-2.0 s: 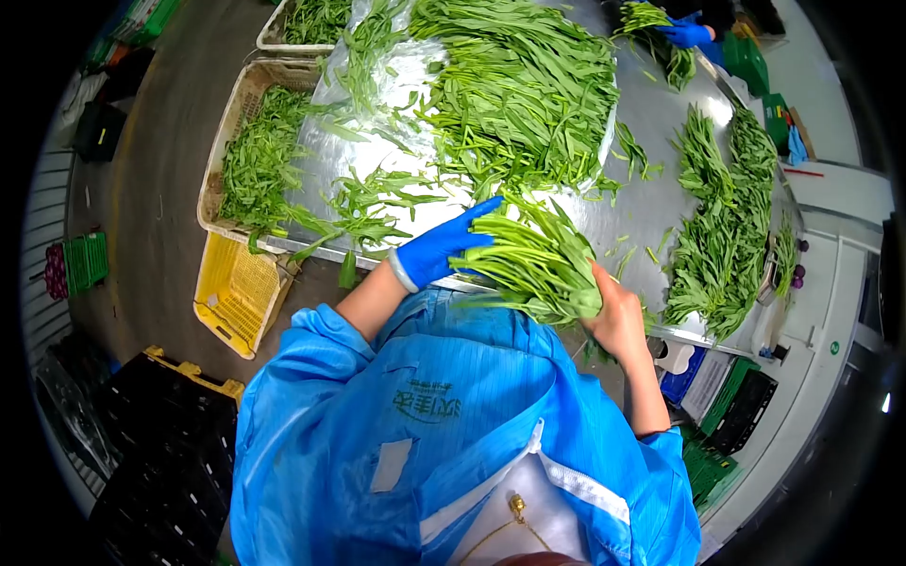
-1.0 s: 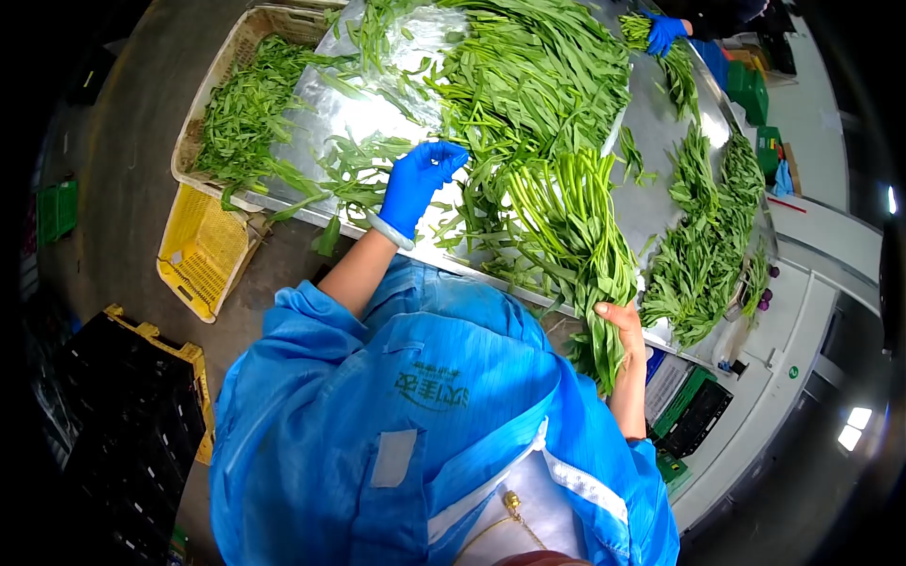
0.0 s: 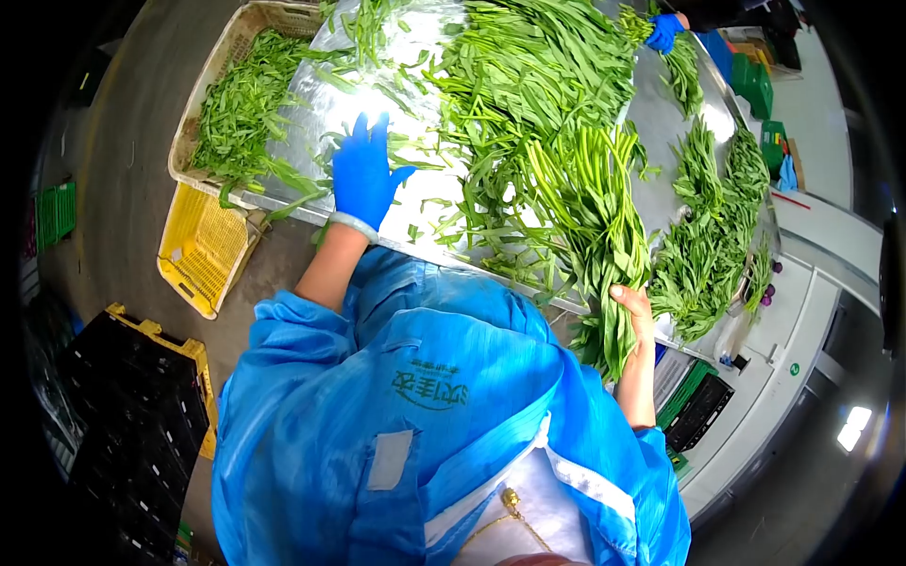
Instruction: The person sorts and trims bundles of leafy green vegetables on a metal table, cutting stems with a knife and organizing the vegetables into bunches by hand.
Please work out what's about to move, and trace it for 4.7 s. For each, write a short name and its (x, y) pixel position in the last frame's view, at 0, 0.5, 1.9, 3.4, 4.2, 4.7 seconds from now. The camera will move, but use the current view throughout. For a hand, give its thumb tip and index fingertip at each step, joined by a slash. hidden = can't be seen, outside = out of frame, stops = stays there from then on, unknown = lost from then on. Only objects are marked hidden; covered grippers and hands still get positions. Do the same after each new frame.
bunch of leafy greens: (602, 241) (534, 221) (675, 235) (631, 223) (648, 193) (633, 225)
left hand: (408, 158)/(395, 132) (537, 191)/(561, 155) (592, 314)/(601, 306) (615, 279)/(616, 261) (642, 240)/(639, 231) (620, 255)/(619, 256)
right hand: (609, 290)/(615, 250) (530, 291)/(563, 246) (662, 279)/(660, 276) (633, 273)/(629, 270) (725, 269)/(717, 266) (629, 269)/(620, 273)

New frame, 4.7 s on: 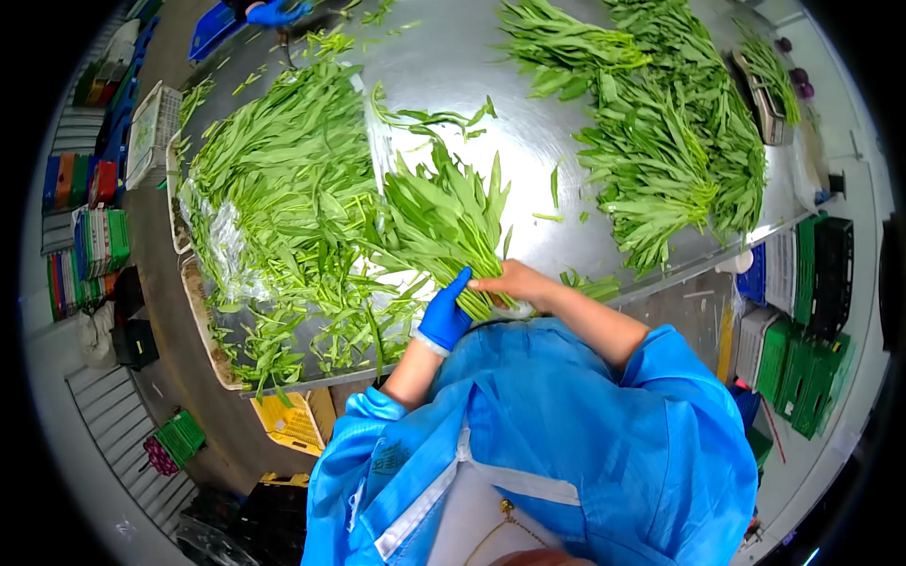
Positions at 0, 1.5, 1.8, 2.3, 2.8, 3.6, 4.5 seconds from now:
bunch of leafy greens: (450, 226) (411, 234) (455, 222) (471, 228) (480, 210) (440, 232) (505, 173)
left hand: (464, 271)/(482, 264) (434, 269)/(444, 258) (459, 269)/(469, 253) (479, 264)/(484, 255) (501, 290)/(508, 253) (534, 241)/(530, 216) (551, 125)/(552, 101)
right hand: (472, 284)/(477, 291) (520, 230)/(525, 226) (478, 282)/(482, 271) (480, 304)/(472, 280) (522, 271)/(514, 267) (549, 247)/(545, 183) (653, 169)/(649, 153)

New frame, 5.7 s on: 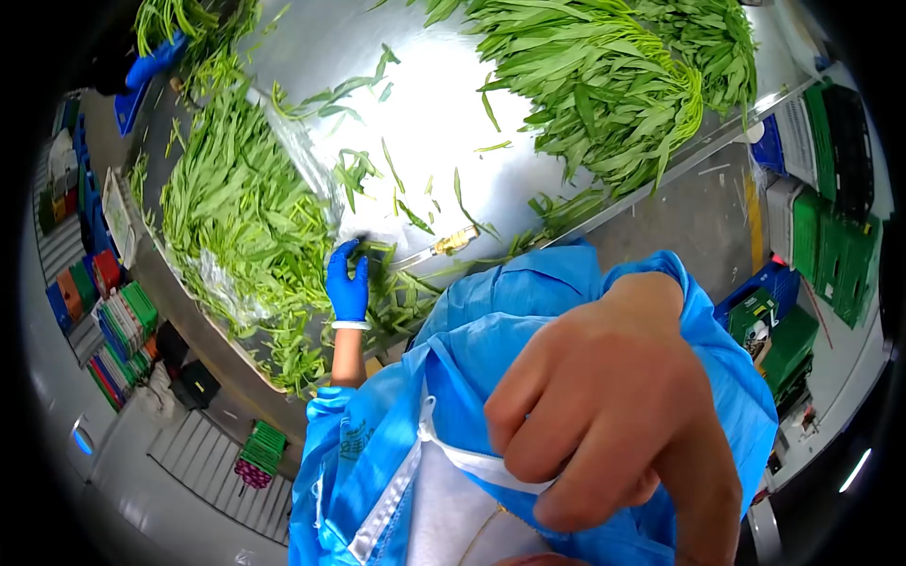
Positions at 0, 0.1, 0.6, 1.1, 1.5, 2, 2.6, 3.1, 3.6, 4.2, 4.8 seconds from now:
bunch of leafy greens: hidden hidden hidden hidden hidden hidden (163, 242) (180, 231) (184, 253) (204, 264) (250, 266)
loose leaf and stem scraps: (333, 276) (333, 276) (333, 289) (285, 346) (271, 353) (258, 336) stops
left hand: (364, 258)/(355, 241) (363, 264)/(354, 247) (355, 276)/(346, 254) (295, 360)/(280, 343) (257, 376)/(250, 369) (191, 271)/(161, 268) (177, 265)/(147, 252) (172, 257)/(163, 248) (190, 293)/(171, 281) (206, 311)/(202, 292) (249, 345)/(236, 334)
right hand: (588, 494)/outside (536, 519)/outside (356, 557)/outside outside (259, 522)/(247, 520) (245, 375)/(237, 366) (181, 280)/(190, 262) (190, 259)/(198, 250) (211, 297)/(218, 280) (235, 305)/(235, 285) (295, 320)/(289, 310)

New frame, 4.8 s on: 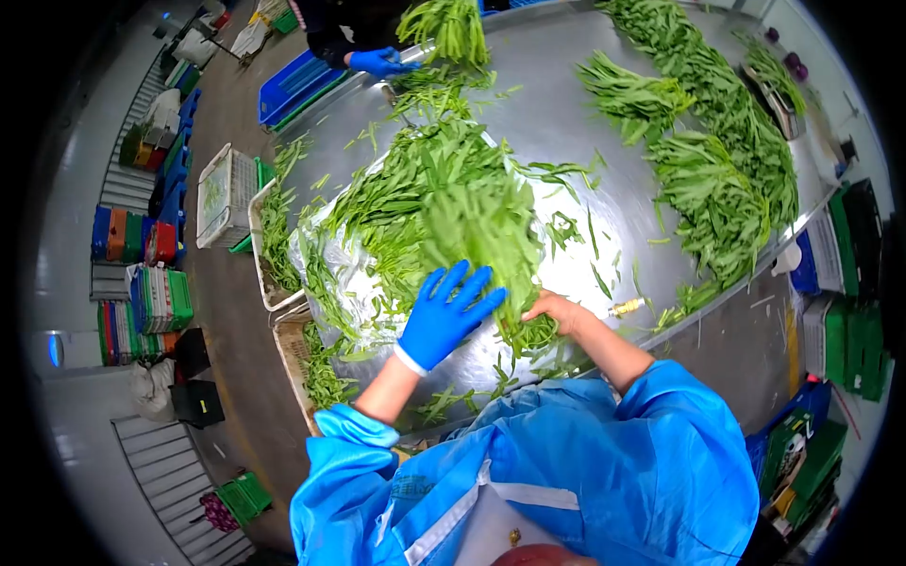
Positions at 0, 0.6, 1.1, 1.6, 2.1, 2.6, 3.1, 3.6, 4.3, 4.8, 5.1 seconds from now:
bunch of leafy greens: (488, 255) (467, 370) (483, 371) (489, 383) (438, 384) (554, 376) (510, 383) (503, 386) (524, 344) (514, 370) (504, 373)
curved knife with pale handle: (620, 310) (589, 327) (548, 348) (525, 349) (571, 355) (574, 336) (575, 316) (575, 316) hidden hidden hidden
left hand: (480, 317)/(500, 288) (487, 365)/(486, 306) (495, 354)/(494, 332) (503, 363)/(498, 347) (423, 349)/(411, 330) (497, 357)/(479, 320) (478, 355)/(465, 332) (451, 388)/(458, 339) (477, 354)/(467, 318) (463, 362)/(465, 341) (444, 361)/(442, 342)
right hand: (520, 318)/(505, 313) (613, 316)/(609, 298) (574, 363)/(568, 345) (545, 356)/(536, 348) (583, 367)/(577, 347) (557, 298)/(539, 308) (549, 426)/(531, 380) (560, 431)/(539, 383) (577, 358)/(540, 313) (597, 358)/(537, 321) (591, 373)/(529, 337)

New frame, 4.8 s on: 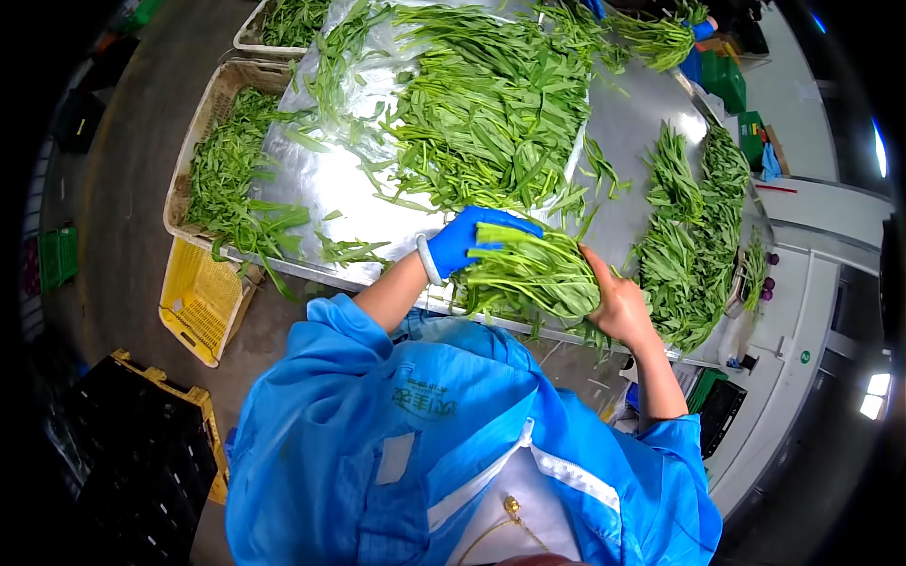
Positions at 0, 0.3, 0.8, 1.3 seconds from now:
left hand: (500, 228)/(516, 211) (468, 211)/(475, 193) (496, 219)/(502, 196) (474, 210)/(484, 196)

